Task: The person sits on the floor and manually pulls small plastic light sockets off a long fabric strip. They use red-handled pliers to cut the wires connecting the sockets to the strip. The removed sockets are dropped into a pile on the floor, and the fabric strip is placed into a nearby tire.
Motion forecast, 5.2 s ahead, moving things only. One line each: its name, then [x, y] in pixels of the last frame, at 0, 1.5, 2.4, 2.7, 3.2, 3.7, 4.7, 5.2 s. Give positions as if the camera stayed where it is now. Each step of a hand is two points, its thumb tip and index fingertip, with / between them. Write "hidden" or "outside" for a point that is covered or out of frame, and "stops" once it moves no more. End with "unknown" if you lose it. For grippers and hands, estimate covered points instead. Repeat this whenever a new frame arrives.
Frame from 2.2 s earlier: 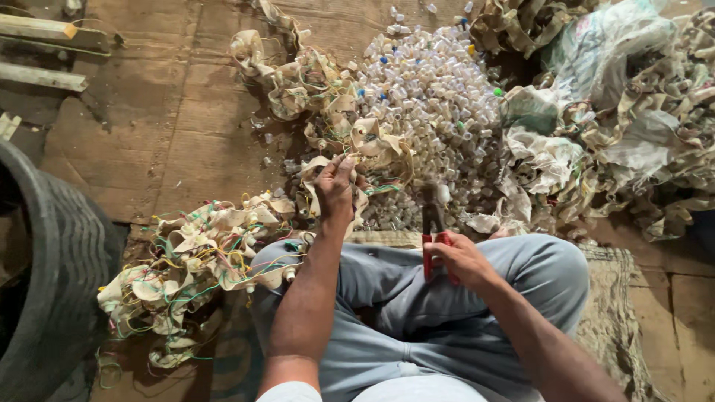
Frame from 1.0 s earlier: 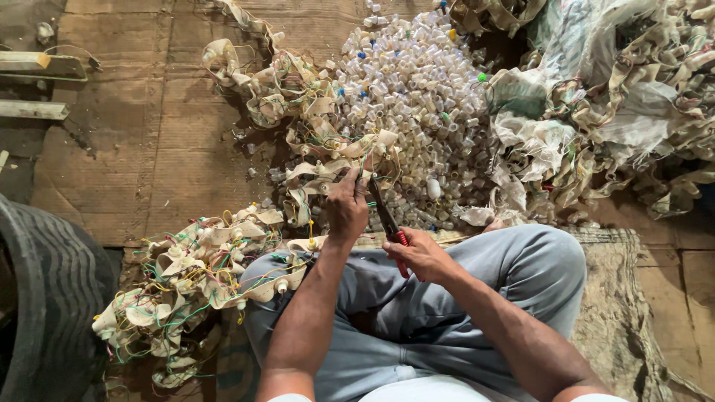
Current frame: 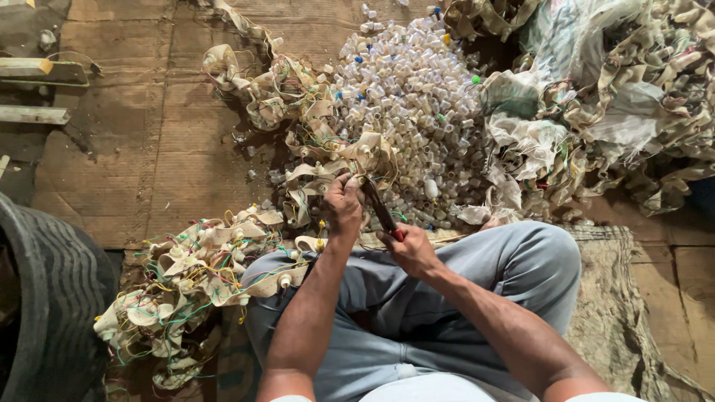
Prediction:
red-handled pliers: [382, 212] [407, 162] [408, 161] [398, 199] [380, 218] [381, 221] [378, 217] [382, 225]
long fabric strip with wires and sockets: [338, 173] [358, 181] [365, 182] [349, 176] [339, 173] [343, 173] [343, 177] [348, 184]
left hand: [353, 180]/[357, 178] [375, 207]/[376, 202] [378, 193]/[369, 180] [363, 182]/[356, 176] [351, 175]/[338, 169] [352, 180]/[341, 171] [350, 188]/[342, 172] [346, 199]/[345, 177]
right hand: [380, 234]/[390, 245] [392, 182]/[401, 165] [394, 179]/[400, 168] [392, 207]/[396, 194] [385, 241]/[379, 221] [384, 242]/[378, 219] [394, 242]/[381, 216] [405, 249]/[385, 222]

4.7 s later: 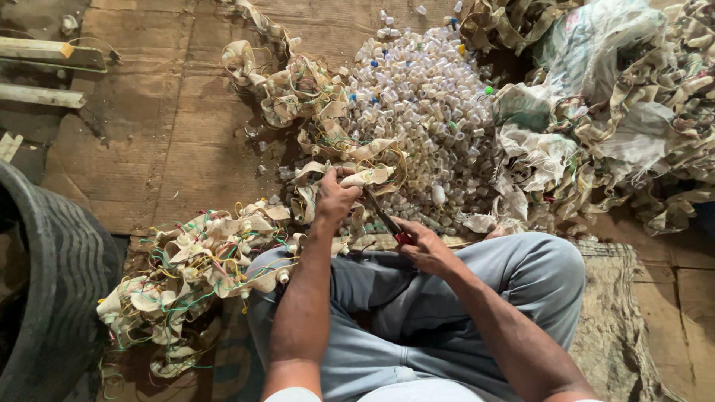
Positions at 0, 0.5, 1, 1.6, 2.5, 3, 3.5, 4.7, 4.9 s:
red-handled pliers: [385, 219] [389, 227] [389, 223] [385, 229] [384, 219] [385, 231] [384, 224] [401, 221] [405, 218]
left hand: [359, 188]/[352, 172] [355, 199]/[354, 177] [356, 189]/[357, 169] [349, 197]/[356, 178] [345, 176]/[343, 164] [342, 177]/[338, 164] [355, 175]/[347, 166] [355, 178]/[345, 161] [361, 174]/[347, 161]
right hand: [400, 245]/[388, 219] [411, 253]/[392, 225] [403, 249]/[388, 224] [389, 249]/[381, 223] [382, 237]/[387, 245] [386, 243]/[391, 248] [384, 240]/[387, 240] [394, 221]/[402, 239] [395, 218]/[395, 230]

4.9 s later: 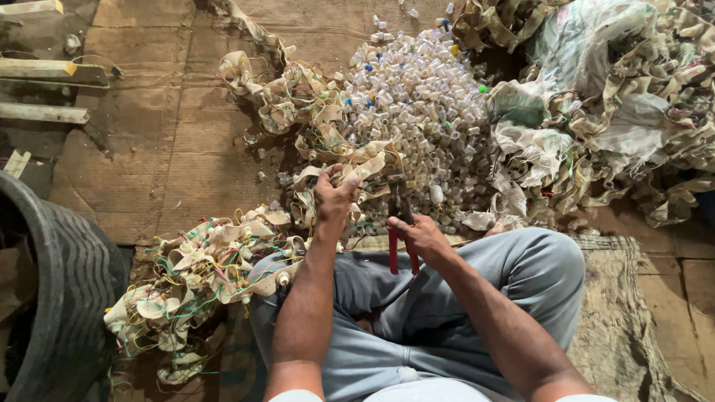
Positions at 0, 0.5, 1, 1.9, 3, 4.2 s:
red-handled pliers: [401, 219] [409, 184] [410, 182] [408, 185] [387, 209] [398, 204]
long fabric strip with wires and sockets: [349, 174] [358, 180] [358, 179] [360, 184] [341, 172] [340, 173]
left hand: [356, 178]/[342, 166] [378, 193]/[365, 176] [373, 197]/[361, 189] [384, 198]/[352, 167] [360, 182]/[328, 153] [355, 181]/[334, 160]
right hand: [391, 219]/[392, 232] [390, 191]/[396, 191] [395, 199]/[399, 188] [397, 195]/[399, 190] [399, 227]/[388, 211] [386, 209]/[390, 221]

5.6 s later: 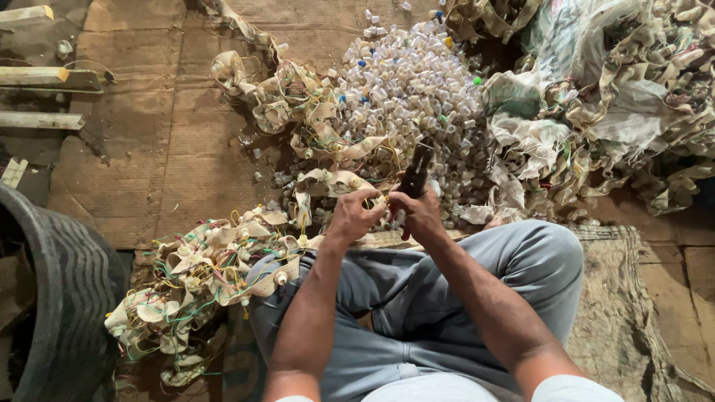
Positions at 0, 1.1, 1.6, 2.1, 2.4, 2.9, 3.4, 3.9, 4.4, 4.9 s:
red-handled pliers: [413, 184] [410, 198] [396, 199] [382, 207] [383, 207] [382, 208] [396, 209] [398, 173] [420, 158] [400, 172]
long fabric strip with wires and sockets: [349, 183] [326, 170] [324, 167] [327, 167] [328, 167] [331, 167] [331, 173] [344, 189] [352, 182] [344, 186]
left hand: [381, 205]/[378, 194] [360, 183]/[359, 179] [354, 179]/[351, 174] [353, 181]/[350, 174] [357, 184]/[353, 177] [357, 184]/[355, 179] [360, 185]/[359, 190] [380, 218]/[372, 222] [358, 196]/[365, 204] [374, 195]/[365, 201]
right hand: [392, 195]/[397, 180] [398, 209]/[397, 219] [395, 220]/[391, 215] [401, 233]/[390, 227] [401, 233]/[392, 227] [384, 221]/[385, 225] [387, 206]/[393, 220] [380, 191]/[387, 185] [397, 175]/[401, 171] [382, 190]/[388, 180]

